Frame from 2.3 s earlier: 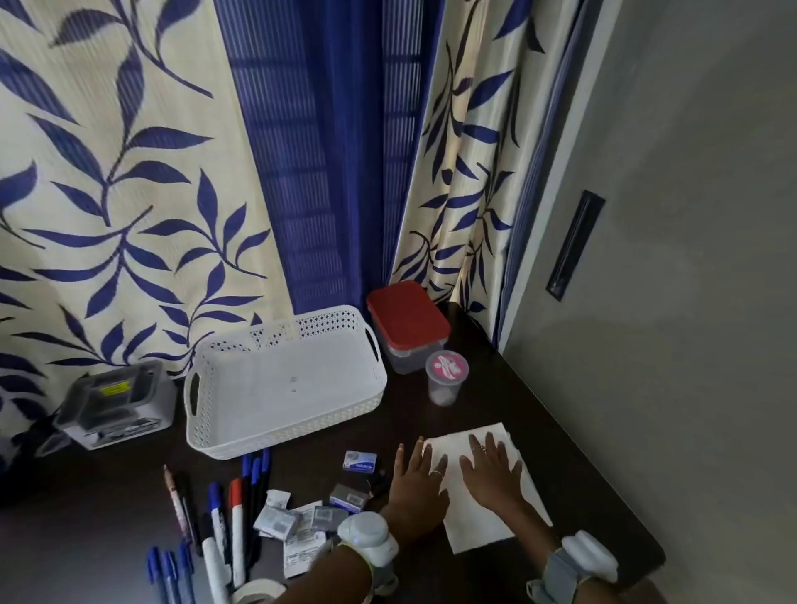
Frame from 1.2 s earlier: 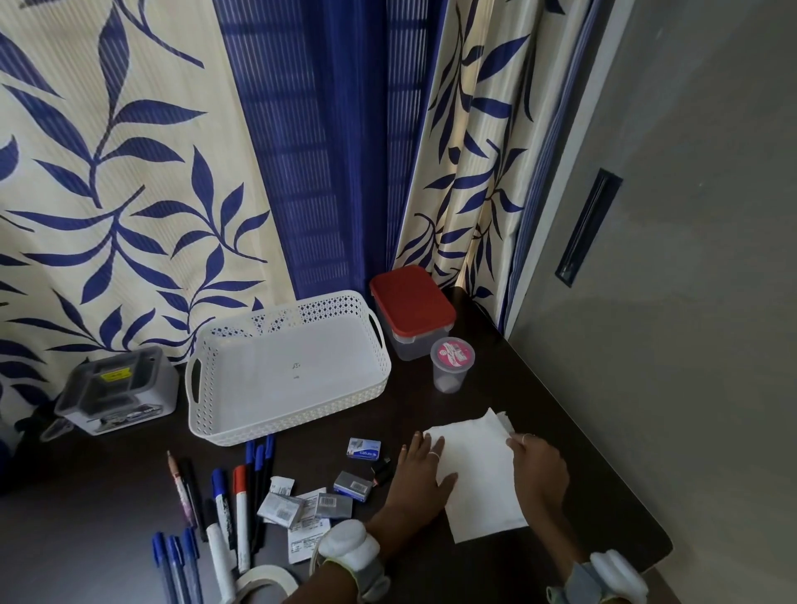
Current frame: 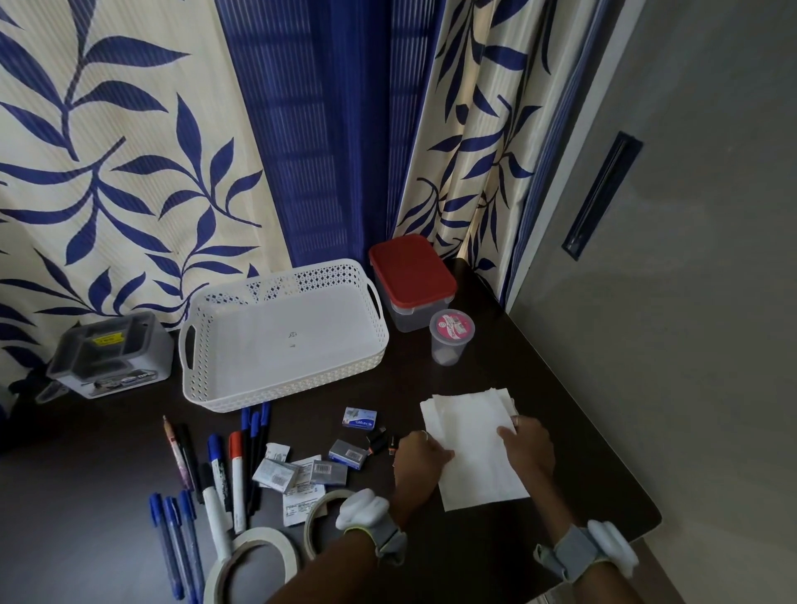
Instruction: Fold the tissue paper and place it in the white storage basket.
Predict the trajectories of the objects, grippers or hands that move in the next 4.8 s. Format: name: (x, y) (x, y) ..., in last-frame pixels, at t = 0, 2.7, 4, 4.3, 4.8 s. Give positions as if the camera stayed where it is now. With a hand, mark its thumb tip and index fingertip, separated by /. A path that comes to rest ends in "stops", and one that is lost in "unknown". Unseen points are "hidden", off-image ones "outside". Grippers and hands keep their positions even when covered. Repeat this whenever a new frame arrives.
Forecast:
stack of white tissue paper: (477, 448) (407, 415) (394, 415) (380, 416) (363, 420)
single white tissue paper: hidden (467, 485) (467, 485) (467, 485) (470, 460)
left hand: (454, 449)/(446, 455) (341, 375)/(395, 385) (337, 390)/(371, 388) (328, 389)/(352, 391) (307, 391)/(332, 390)
right hand: (498, 426)/(508, 421) (447, 385)/(443, 376) (440, 381)/(436, 370) (495, 424)/(504, 414) (497, 456)/(527, 440)

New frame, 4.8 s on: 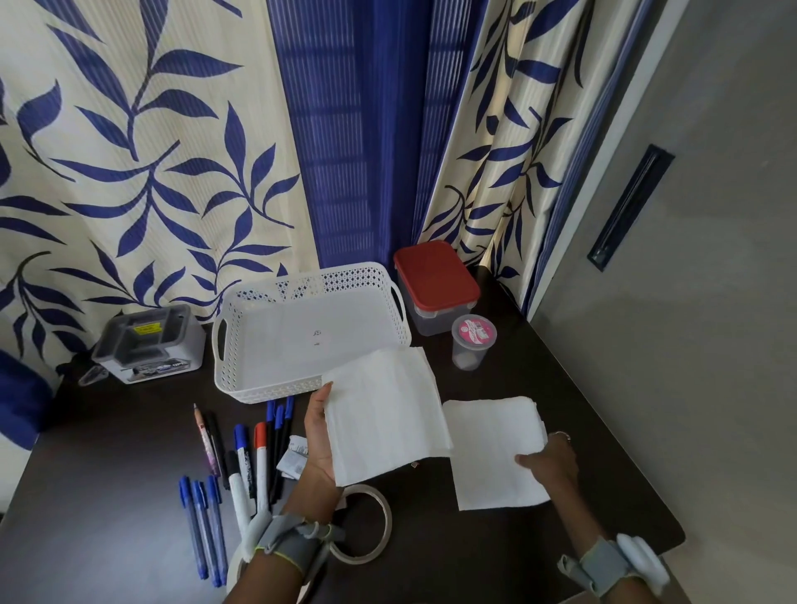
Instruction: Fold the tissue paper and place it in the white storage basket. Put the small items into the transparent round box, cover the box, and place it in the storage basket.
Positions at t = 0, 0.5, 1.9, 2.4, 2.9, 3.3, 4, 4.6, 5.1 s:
stack of white tissue paper: (387, 415) (370, 417) (350, 395) (312, 378) (284, 337) (276, 328) stops
single white tissue paper: (497, 452) (518, 424) (328, 385) (287, 364) (269, 325) (267, 317) (277, 324) (276, 332) (276, 332)
left hand: (334, 385)/(357, 386) (329, 394)/(357, 385) (306, 389)/(327, 375) (260, 364)/(290, 356) (256, 327)/(267, 328) (257, 311)/(250, 313) (278, 326)/(267, 314) (338, 296)/(332, 285) (453, 335)/(451, 336)
right hand: (515, 462)/(546, 448) (534, 408)/(540, 408) (386, 369)/(391, 341) (337, 338)/(330, 356) (309, 329)/(310, 325) (303, 327)/(304, 321) (297, 320)/(312, 307) (345, 297)/(343, 281) (452, 316)/(465, 292)

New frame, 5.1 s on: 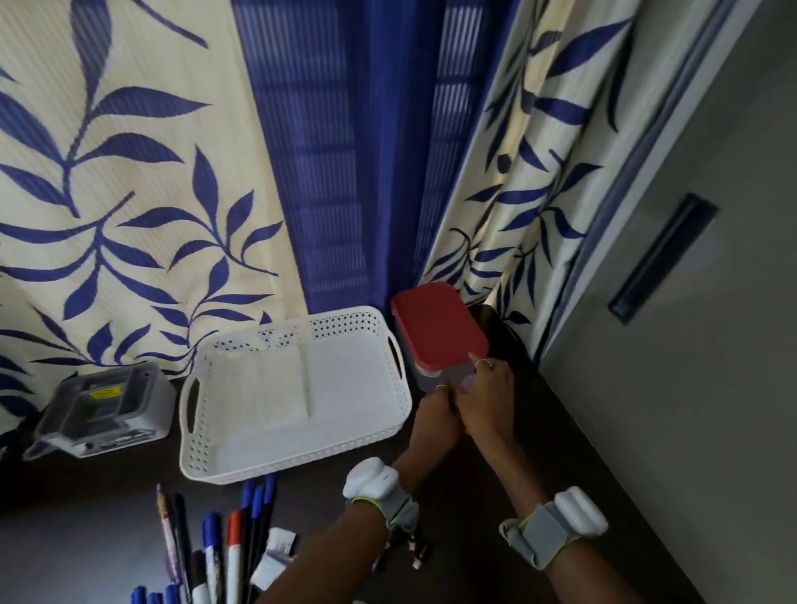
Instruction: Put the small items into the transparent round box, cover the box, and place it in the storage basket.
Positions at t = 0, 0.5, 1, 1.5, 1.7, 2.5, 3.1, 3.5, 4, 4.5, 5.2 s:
transparent round box: (474, 418) (471, 424) (482, 552) (477, 590) (477, 590) (486, 600) stops
round lid with pink label: (481, 398) (478, 399) (489, 531) (479, 583) (481, 588) (503, 562) (465, 487) (469, 492) (466, 511) stops
left hand: (460, 404)/(457, 403) (484, 449)/(465, 405) (513, 583)/(483, 509) outside/(474, 545) outside/(473, 548) (476, 602)/(453, 522) (410, 452)/(445, 470) (405, 445)/(434, 474) (390, 460)/(423, 479) (365, 474)/(400, 514) (383, 484)/(418, 519)
right hand: (459, 382)/(474, 351) (455, 410)/(487, 376) (459, 537)/(494, 472) (449, 596)/(485, 511) (452, 596)/(480, 509) (473, 564)/(473, 498) (475, 454)/(469, 459) (483, 465)/(484, 469) (464, 466)/(460, 457) (404, 529)/(412, 502) (409, 510)/(409, 496)

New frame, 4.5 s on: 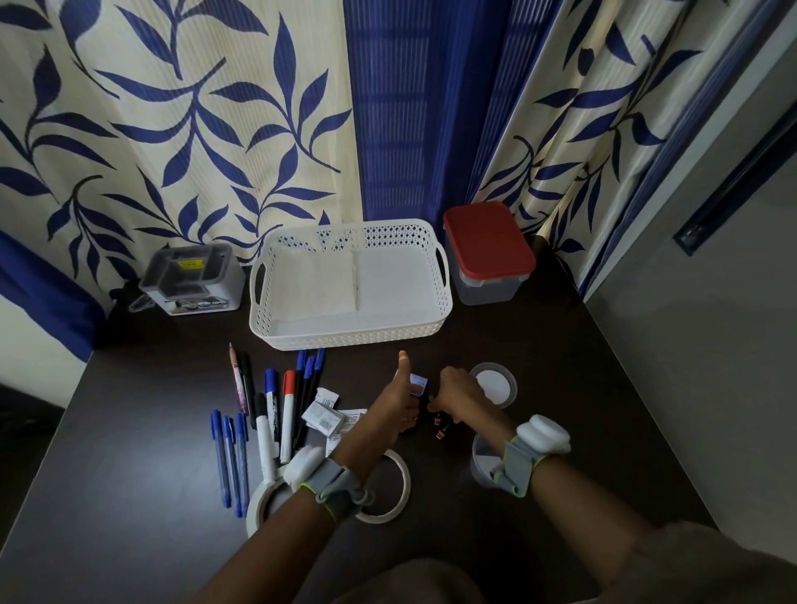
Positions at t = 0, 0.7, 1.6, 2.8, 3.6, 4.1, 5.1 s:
left hand: (403, 354)/(430, 393) (418, 365)/(445, 404) (468, 372)/(483, 421) (452, 362)/(476, 410) (440, 364)/(446, 408) (444, 338)/(474, 388) (439, 365)/(460, 423)
right hand: (431, 407)/(441, 390) (438, 394)/(439, 386) (491, 457)/(485, 445) (467, 420)/(467, 417) (449, 416)/(449, 402) (476, 388)/(469, 387) (487, 469)/(483, 471)

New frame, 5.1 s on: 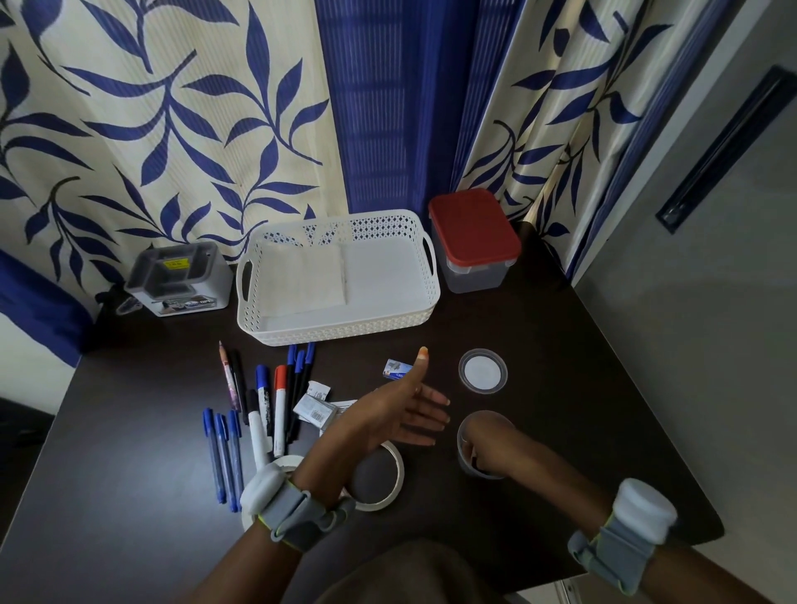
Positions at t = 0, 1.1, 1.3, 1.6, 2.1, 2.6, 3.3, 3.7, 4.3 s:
left hand: (426, 351)/(450, 407) (375, 341)/(397, 381) (376, 340)/(398, 380) (388, 335)/(409, 380) (442, 346)/(469, 392) (453, 359)/(469, 404) (398, 353)/(421, 394) (395, 357)/(416, 394) (397, 353)/(414, 397)
right hand: (478, 452)/(475, 455) (412, 380)/(406, 373) (412, 386)/(407, 375) (421, 391)/(418, 370) (479, 411)/(467, 405) (477, 450)/(481, 443) (442, 413)/(440, 400) (415, 417)/(410, 392) (419, 398)/(414, 387)

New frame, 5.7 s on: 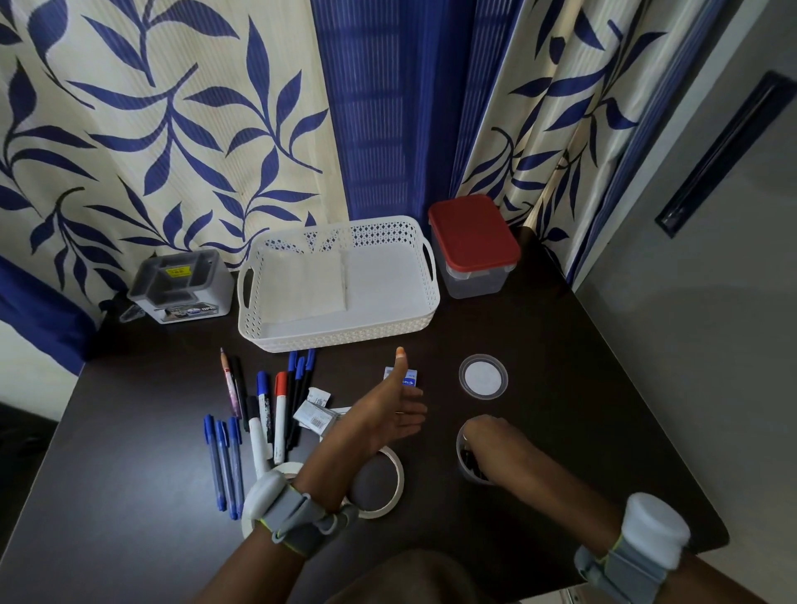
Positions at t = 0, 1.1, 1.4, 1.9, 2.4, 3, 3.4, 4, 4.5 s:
round lid with pink label: (483, 376) (479, 376) (479, 366) (488, 437) (486, 445) stops
left hand: (406, 352)/(429, 397) (451, 341)/(459, 372) (443, 338)/(458, 370) (465, 414)/(471, 412) (472, 446)/(469, 417) (479, 423)/(473, 418) (480, 419)/(483, 418) (475, 421)/(482, 419) (476, 421)/(477, 415)
right hand: (480, 461)/(474, 443) (505, 376)/(502, 372) (507, 371)/(502, 350) (522, 470)/(505, 449) (514, 479)/(508, 448) (495, 469)/(501, 419) (489, 465)/(499, 407) (500, 445)/(498, 411) (509, 436)/(500, 428)

